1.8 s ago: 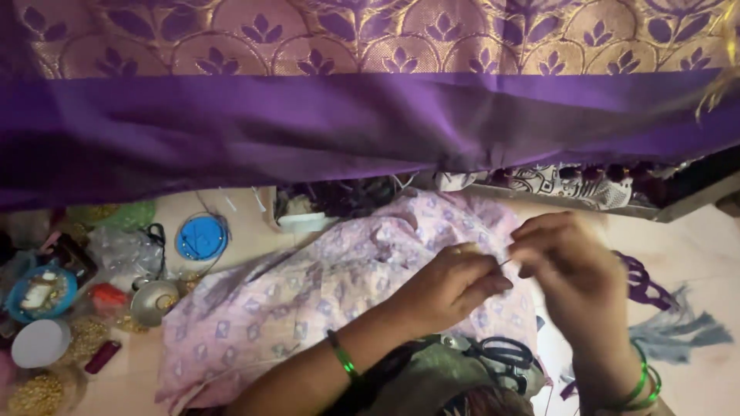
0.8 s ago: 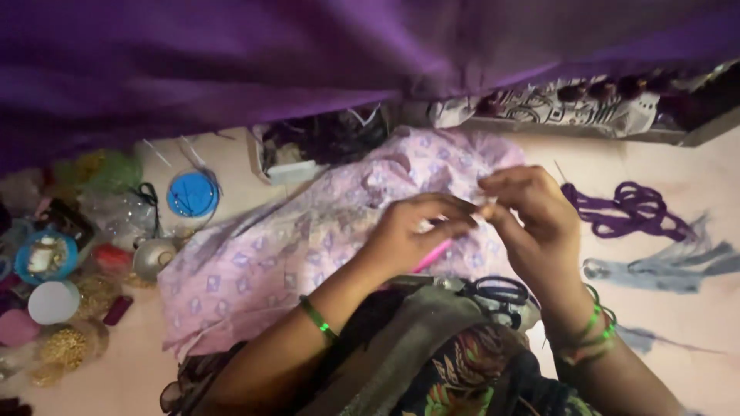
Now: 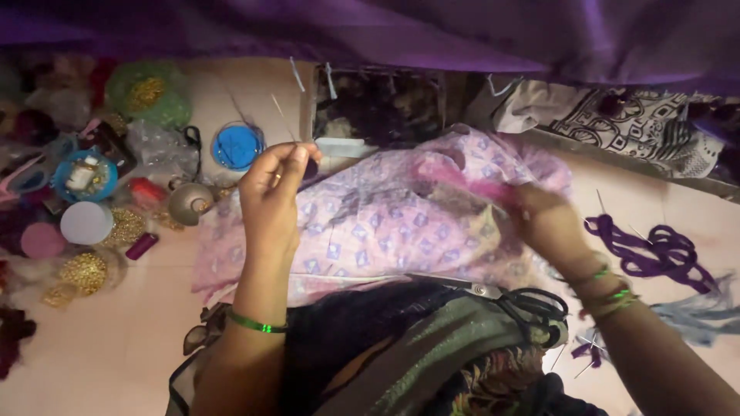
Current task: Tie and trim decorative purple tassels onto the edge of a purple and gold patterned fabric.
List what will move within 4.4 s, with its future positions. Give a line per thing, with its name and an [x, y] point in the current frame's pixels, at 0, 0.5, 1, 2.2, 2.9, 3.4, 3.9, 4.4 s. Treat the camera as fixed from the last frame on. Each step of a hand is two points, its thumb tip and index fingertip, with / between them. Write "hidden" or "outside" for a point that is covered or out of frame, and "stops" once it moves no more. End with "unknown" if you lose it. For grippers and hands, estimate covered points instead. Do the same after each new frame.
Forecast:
pink plastic comb: [476, 185] [363, 226] [402, 191] [710, 233] [596, 218] [536, 257] [588, 240] [626, 247]
purple thread bundle with needle: [309, 168] [277, 177] [276, 189] [576, 218] [533, 249] [531, 250] [521, 250] [510, 233]
left hand: [302, 153]/[311, 151] [253, 139]/[259, 136] [171, 156]/[184, 158] [614, 232]/[617, 218] [501, 259]/[497, 263] [493, 274]/[492, 270] [478, 277]/[482, 268] [463, 236]/[468, 233]
right hand: [512, 199]/[512, 183] [414, 238]/[404, 228] [414, 226]/[405, 227] [659, 269]/[656, 270] [596, 275]/[598, 265] [549, 300]/[546, 280] [587, 284]/[591, 278] [616, 287]/[611, 282]

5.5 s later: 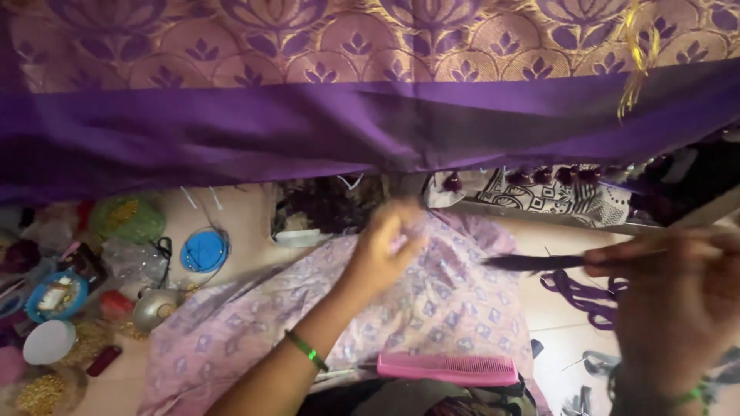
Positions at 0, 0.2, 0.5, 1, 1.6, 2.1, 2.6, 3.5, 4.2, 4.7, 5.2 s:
purple thread bundle with needle: [541, 262] [532, 275] [484, 266] hidden hidden [473, 227] [460, 258] [580, 164] [510, 243] [443, 233] [439, 233]
left hand: [424, 238]/[416, 222] [444, 191]/[446, 184] [456, 225]/[457, 221] [466, 245]/[468, 242] [467, 246]/[469, 247] [465, 239]/[460, 241] [482, 216]/[497, 217] [458, 216]/[465, 231] [437, 232]/[444, 229] [437, 232]/[450, 243] [432, 206]/[441, 214]
right hand: [687, 238]/[670, 243] [551, 254]/[550, 247] [509, 240]/[506, 222] [498, 237]/[487, 222] [495, 230]/[488, 222] [493, 227]/[497, 229] [521, 216]/[534, 207] outside [721, 222]/[663, 218] [483, 251]/[467, 243] [443, 227]/[430, 237]

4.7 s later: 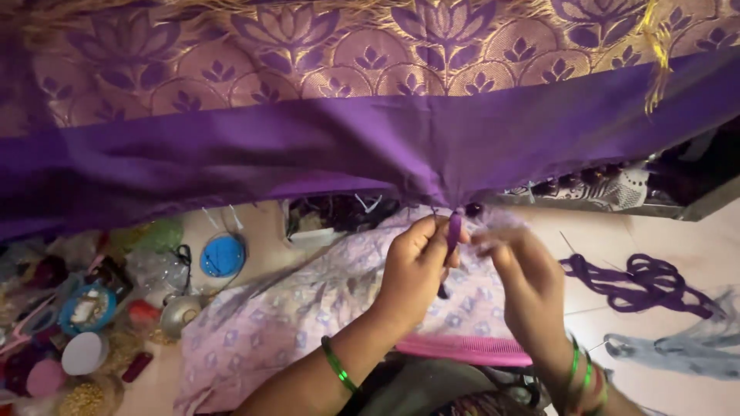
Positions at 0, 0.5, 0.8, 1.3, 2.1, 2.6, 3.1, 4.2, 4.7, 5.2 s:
pink plastic comb: [465, 349] [465, 349] [465, 349] [465, 349] [447, 342] outside [531, 209] [429, 329] stops
purple thread bundle with needle: [454, 231] [451, 232] [448, 214] [463, 236] [422, 236] [422, 227] [427, 239] [448, 227] [460, 251] [443, 258]
left hand: [449, 230]/[463, 241] [443, 204]/[452, 213] [452, 221]/[454, 219] [458, 219]/[463, 212] [450, 201]/[457, 205] [451, 195]/[456, 205] [447, 190]/[455, 206] [454, 230]/[461, 231] [466, 221]/[462, 223] [459, 214]/[464, 212]
right hand: [496, 248]/[480, 241] [454, 225]/[441, 236] [477, 215]/[445, 213] [462, 222]/[447, 224] [475, 360]/[463, 347] outside/[467, 393] [540, 221]/[506, 199] [487, 259]/[488, 241] [474, 227]/[456, 232] [461, 284]/[432, 281]

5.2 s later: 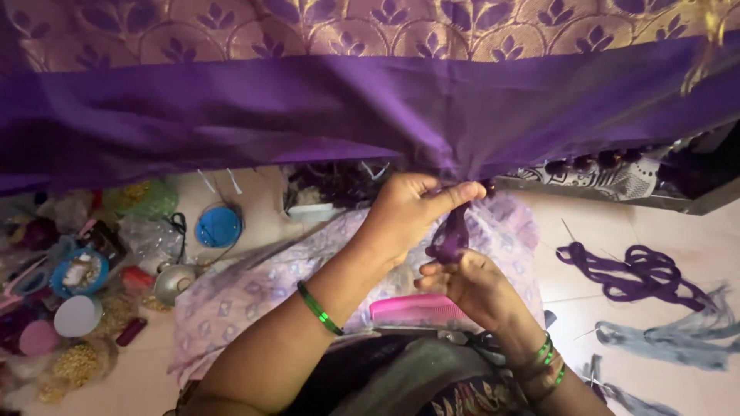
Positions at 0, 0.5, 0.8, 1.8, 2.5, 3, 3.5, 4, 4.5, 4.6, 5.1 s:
purple thread bundle with needle: [452, 235] [446, 218] [449, 188] [444, 210] [450, 224] [460, 217] [462, 202] hidden hidden hidden [438, 175]
short gold thread: hidden hidden hidden hidden hidden [464, 222] [465, 212] [462, 179] [425, 155] [435, 162] [454, 189]
left hand: [472, 189]/[477, 189] [463, 197]/[464, 202] [465, 195]/[466, 192] [447, 169]/[458, 173] [461, 195]/[475, 190] [469, 185]/[481, 191] [465, 181]/[475, 184] [465, 191]/[463, 191] [429, 182]/[432, 163] [435, 183]/[432, 168] [443, 184]/[446, 175]
right hand: [468, 263]/[438, 259] [475, 250]/[470, 223] [710, 119]/[714, 105] [616, 293]/[607, 285] [454, 247]/[442, 205] [451, 251]/[477, 212] [473, 241]/[473, 225] [474, 157]/[464, 156] [447, 147]/[439, 143] [440, 156]/[428, 151] [484, 207]/[470, 193]

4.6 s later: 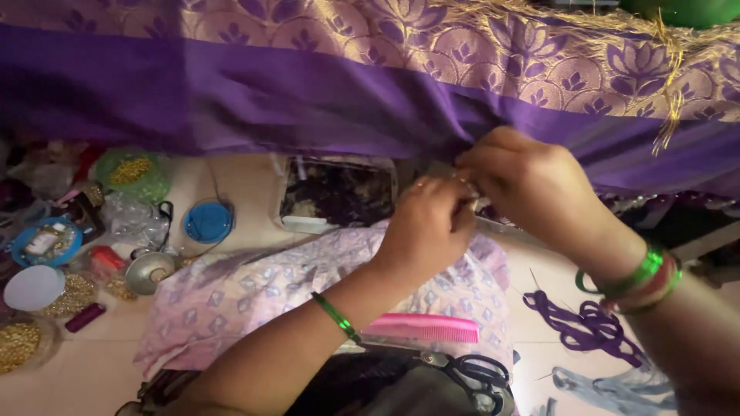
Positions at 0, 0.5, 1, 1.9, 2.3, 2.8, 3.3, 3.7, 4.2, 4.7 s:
purple thread bundle with needle: hidden [466, 204] hidden hidden [459, 237] [459, 237] [463, 221] [460, 229] [470, 211] [473, 203]
short gold thread: [472, 192] [482, 220] [471, 187] [476, 203] [478, 209] [473, 211] [470, 209] [465, 207] [480, 212] [480, 206]
left hand: [468, 211]/[468, 197] [472, 213]/[474, 205] [466, 207]/[471, 196] [456, 205]/[462, 195] [475, 221]/[473, 211] [473, 206]/[458, 209] [472, 224]/[460, 210] [455, 203]/[448, 201] [482, 226]/[482, 217] [477, 222]/[476, 217]
right hand: [478, 187]/[468, 180] [509, 240]/[498, 226] [484, 190]/[471, 180] [471, 186]/[464, 178] [493, 214]/[490, 211] [485, 216]/[477, 212] [484, 214]/[477, 211] [481, 216]/[476, 212] [489, 214]/[495, 211] [509, 217]/[494, 195]

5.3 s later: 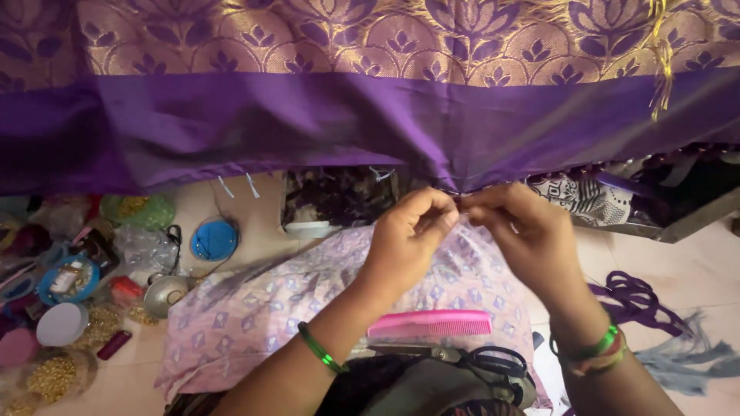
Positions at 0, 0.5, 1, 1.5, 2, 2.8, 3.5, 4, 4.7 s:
purple thread bundle with needle: [464, 206] [469, 213] [476, 231] [452, 219] hidden hidden [458, 238] [447, 243] [438, 238]
short gold thread: [460, 211] [479, 204] [474, 201] [465, 198] [467, 202] [450, 201] [473, 206] [458, 207] [447, 200]
left hand: [455, 217]/[451, 211] [456, 235]/[462, 228] [458, 225]/[464, 204] [453, 204]/[450, 200] [454, 205]/[451, 208] [449, 217]/[445, 204] [463, 217]/[455, 212] [438, 212]/[430, 215] [439, 220]/[436, 221]
right hand: [476, 214]/[474, 201] [492, 185]/[499, 189] [482, 220]/[483, 216] [485, 212]/[477, 201] [481, 216]/[480, 204] [469, 212]/[458, 197] [487, 220]/[490, 216] [488, 224]/[493, 226] [501, 400]/[482, 371]

